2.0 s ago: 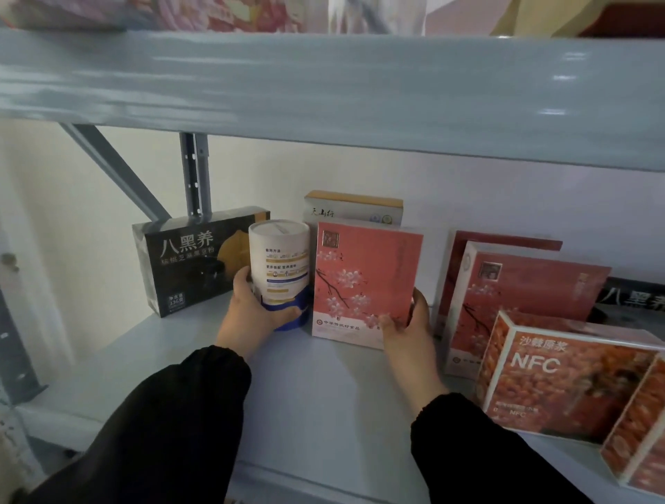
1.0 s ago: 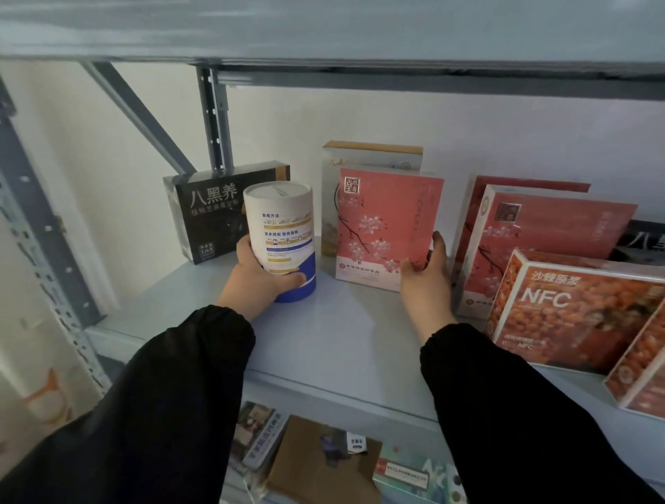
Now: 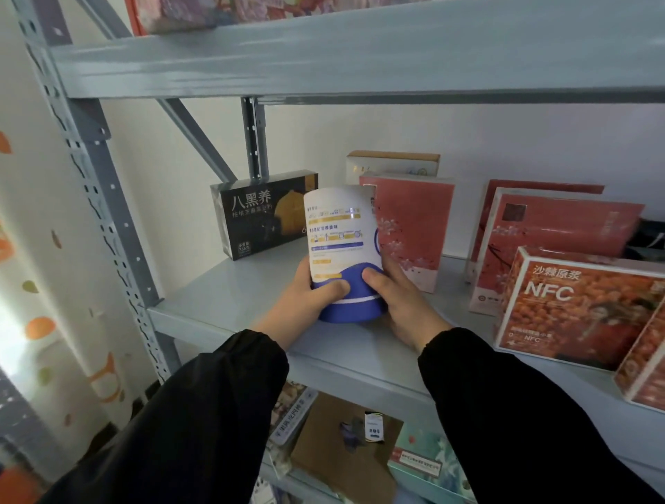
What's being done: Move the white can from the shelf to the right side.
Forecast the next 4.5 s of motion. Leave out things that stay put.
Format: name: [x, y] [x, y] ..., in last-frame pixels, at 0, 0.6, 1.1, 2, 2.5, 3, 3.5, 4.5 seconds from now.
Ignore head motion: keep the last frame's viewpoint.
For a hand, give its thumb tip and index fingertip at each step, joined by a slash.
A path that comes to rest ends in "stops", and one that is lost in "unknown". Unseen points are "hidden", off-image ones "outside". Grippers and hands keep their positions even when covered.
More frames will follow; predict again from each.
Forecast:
left hand: [352, 288]/[340, 253] [339, 270]/[344, 250] [347, 275]/[350, 260] [313, 252]/[322, 257] [310, 249]/[329, 253] [295, 253]/[332, 254] [303, 250]/[324, 256] [317, 249]/[343, 256]
right hand: [354, 273]/[356, 241] [362, 276]/[363, 249] [356, 284]/[354, 255] [359, 282]/[363, 245] [364, 275]/[366, 251] [367, 262]/[364, 259] [369, 260]/[366, 248] [351, 259]/[351, 255]

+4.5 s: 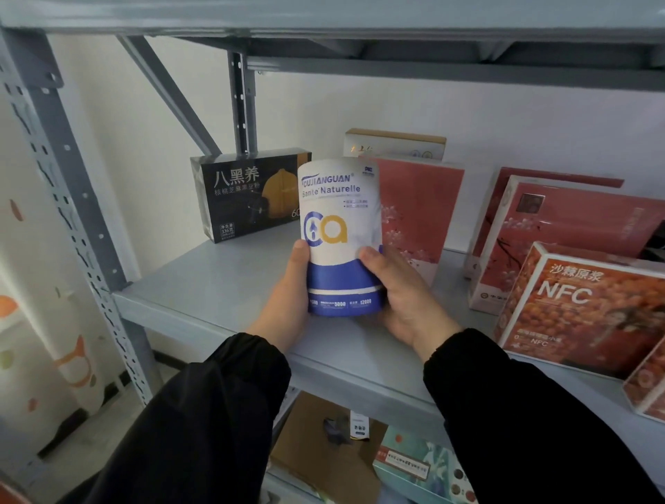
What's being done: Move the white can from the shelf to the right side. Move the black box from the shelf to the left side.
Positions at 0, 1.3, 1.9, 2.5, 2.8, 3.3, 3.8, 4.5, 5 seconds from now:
white and blue can: [342, 237] [427, 257] stops
black box with yellow walnut picture: [253, 194] [253, 194] [253, 194] [253, 194] [253, 194] [257, 192] [255, 199] [270, 243] [238, 260]
left hand: [309, 234]/[337, 243] [373, 320]/[362, 290] [349, 353]/[331, 317] [268, 320]/[247, 293] [245, 278]/[223, 262] [231, 225]/[208, 215] [255, 244]/[224, 232] [241, 255]/[235, 245] unknown
right hand: [348, 247]/[345, 243] [409, 294]/[455, 239] [363, 362]/[344, 305] [286, 343]/[284, 300] [255, 303]/[260, 270] [265, 285]/[270, 262] [285, 262]/[279, 246] [291, 237]/[254, 254] unknown

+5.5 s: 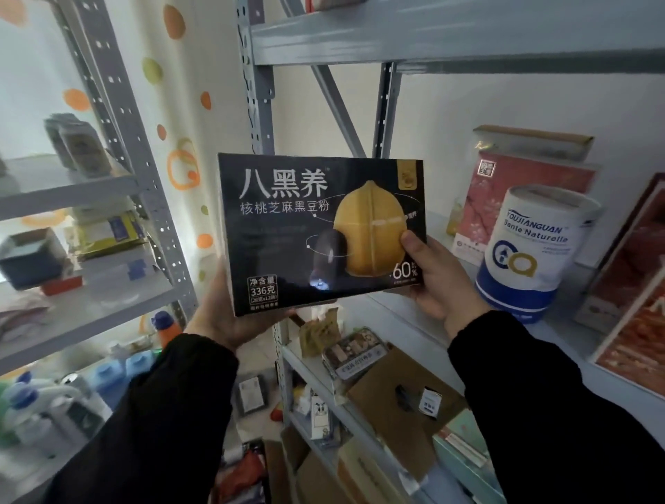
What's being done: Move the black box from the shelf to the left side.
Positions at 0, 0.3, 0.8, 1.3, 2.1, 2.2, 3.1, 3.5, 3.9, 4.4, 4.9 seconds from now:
black box with yellow walnut picture: [324, 233] [350, 229] [366, 226] [401, 221] [336, 242] [350, 228] [348, 190] [366, 184] [372, 179] [378, 181] [386, 184]
left hand: [245, 238]/[300, 240] [282, 249]/[283, 245] [292, 246]/[285, 234] [380, 233]/[370, 213] [246, 244]/[257, 243] [263, 231]/[264, 223] [311, 185]/[313, 155] [343, 189]/[360, 151] [352, 177]/[371, 153] [354, 181]/[373, 159] [361, 189]/[383, 160]
right hand: [399, 234]/[391, 232] [415, 240]/[417, 231] [428, 243]/[442, 231] [425, 244]/[420, 222] [390, 273]/[396, 245] [396, 261]/[408, 240] [378, 254]/[399, 248] [381, 252]/[399, 245] [390, 254]/[402, 248] stops

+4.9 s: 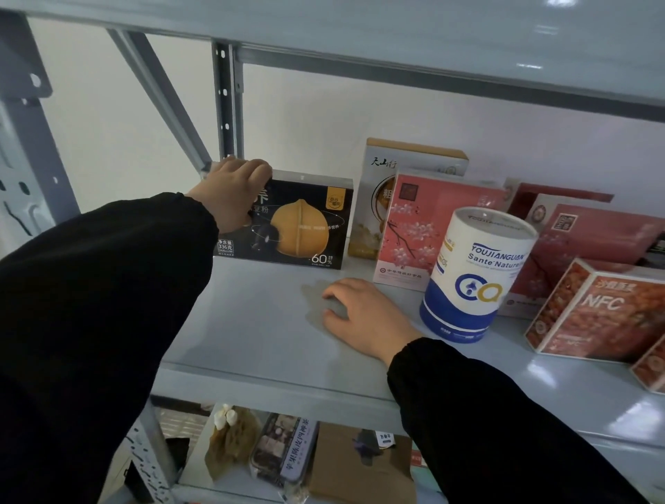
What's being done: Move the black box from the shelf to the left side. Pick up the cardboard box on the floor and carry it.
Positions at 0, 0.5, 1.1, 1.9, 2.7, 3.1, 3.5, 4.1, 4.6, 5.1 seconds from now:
black box with yellow walnut picture: [283, 218] [284, 218] [310, 236] hidden hidden hidden hidden hidden hidden hidden
left hand: [237, 227]/[259, 184] [262, 235]/[259, 175] [249, 351]/[218, 300] outside outside outside outside outside outside outside
right hand: [326, 308]/[324, 293] [322, 312]/[321, 265] [264, 355]/[255, 292] outside outside outside outside outside outside outside

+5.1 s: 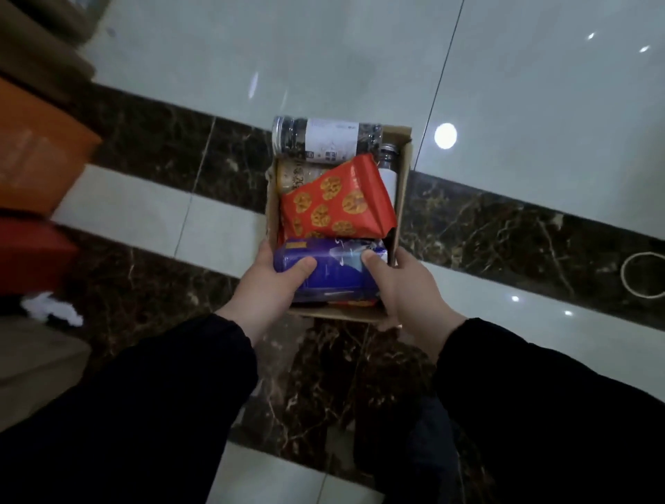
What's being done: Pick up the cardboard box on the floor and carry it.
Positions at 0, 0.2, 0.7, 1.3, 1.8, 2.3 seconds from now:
small open cardboard box of snacks and jars: [337, 218] [348, 166] outside outside outside outside
left hand: [311, 253]/[288, 236] [324, 185]/[302, 171] outside outside outside outside
right hand: [366, 247]/[374, 247] [378, 185]/[386, 191] outside outside outside outside

